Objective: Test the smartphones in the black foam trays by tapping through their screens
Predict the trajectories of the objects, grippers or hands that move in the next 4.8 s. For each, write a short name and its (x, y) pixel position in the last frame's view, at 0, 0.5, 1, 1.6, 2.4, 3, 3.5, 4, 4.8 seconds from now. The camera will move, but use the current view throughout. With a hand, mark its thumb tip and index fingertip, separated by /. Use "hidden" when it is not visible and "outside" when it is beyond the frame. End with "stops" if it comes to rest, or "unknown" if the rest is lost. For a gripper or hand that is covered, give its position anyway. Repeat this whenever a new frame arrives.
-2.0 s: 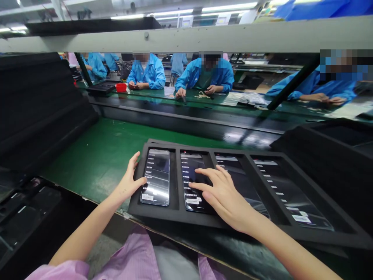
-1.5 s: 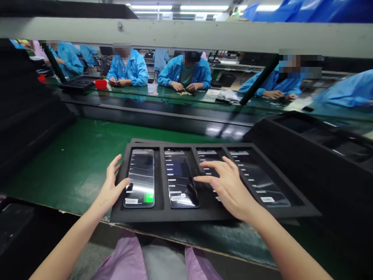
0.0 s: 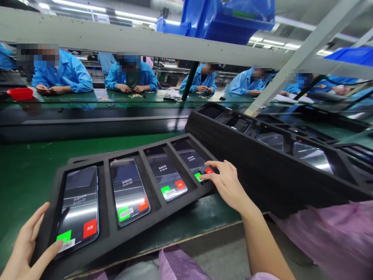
right hand: (214, 173)/(199, 177) (177, 188)/(163, 192) (135, 210)/(124, 207) (143, 194)/(133, 199) (209, 167)/(198, 175) (219, 174)/(204, 179) (210, 175)/(196, 176) (166, 196)/(154, 195) (138, 217)/(128, 211)

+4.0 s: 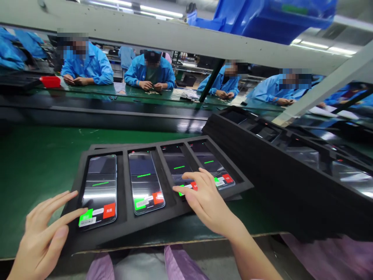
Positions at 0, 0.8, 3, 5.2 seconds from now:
black foam tray of four smartphones: (164, 179) (164, 179) (151, 193) (294, 132)
right hand: (185, 193)/(171, 190) (157, 208)/(146, 201) (260, 193)/(247, 186) (263, 185)/(243, 179)

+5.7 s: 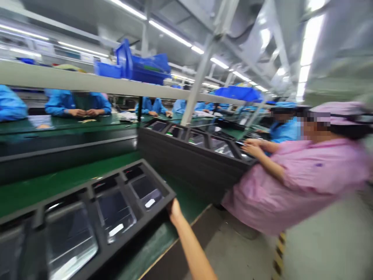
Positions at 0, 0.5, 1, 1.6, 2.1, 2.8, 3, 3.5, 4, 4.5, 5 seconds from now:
black notched foam tray of four smartphones: (96, 213) (110, 230) (114, 227) stops

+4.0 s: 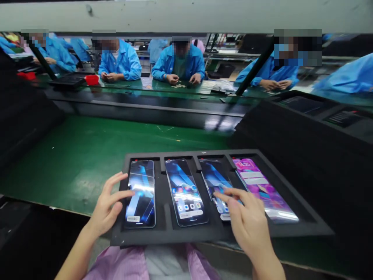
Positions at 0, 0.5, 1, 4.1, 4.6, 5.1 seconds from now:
left hand: (118, 201)/(133, 194) (107, 240)/(131, 212) (106, 240)/(130, 212) unknown
right hand: (230, 202)/(214, 196) (203, 215)/(189, 210) (196, 214)/(179, 211) (298, 205)/(281, 217) (305, 204)/(276, 210) (310, 209)/(271, 204)

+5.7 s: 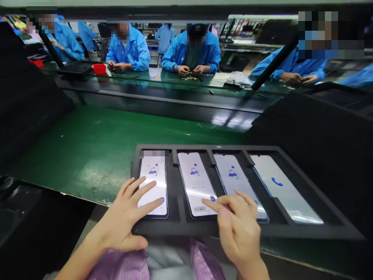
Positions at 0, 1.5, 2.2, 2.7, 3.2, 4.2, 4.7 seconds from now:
left hand: (148, 254)/(164, 203) (144, 217)/(160, 198) (134, 217)/(144, 201) (134, 216)/(145, 202) (134, 214)/(144, 191) (134, 214)/(144, 200) (174, 239)/(179, 205)
right hand: (221, 210)/(201, 200) (319, 217)/(284, 199) (173, 209)/(156, 203) (171, 206)/(158, 202) (163, 203)/(152, 194) (171, 205)/(158, 201) (238, 206)/(216, 197)

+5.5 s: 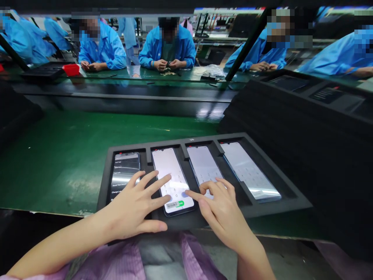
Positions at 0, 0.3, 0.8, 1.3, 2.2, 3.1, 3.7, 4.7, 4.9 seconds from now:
left hand: (168, 229)/(172, 199) (168, 227)/(172, 197) (167, 222)/(167, 194) (169, 230)/(173, 200) (189, 219)/(190, 192) (219, 215)/(215, 196) (217, 210)/(213, 188) (219, 215)/(215, 198) (218, 216)/(213, 200)
right hand: (202, 198)/(185, 192) (203, 196)/(186, 192) (198, 196)/(181, 188) (204, 200)/(186, 195) (253, 192)/(228, 187) (254, 195)/(228, 192) (237, 193)/(217, 187) (250, 194)/(228, 193) (262, 196)/(235, 187)

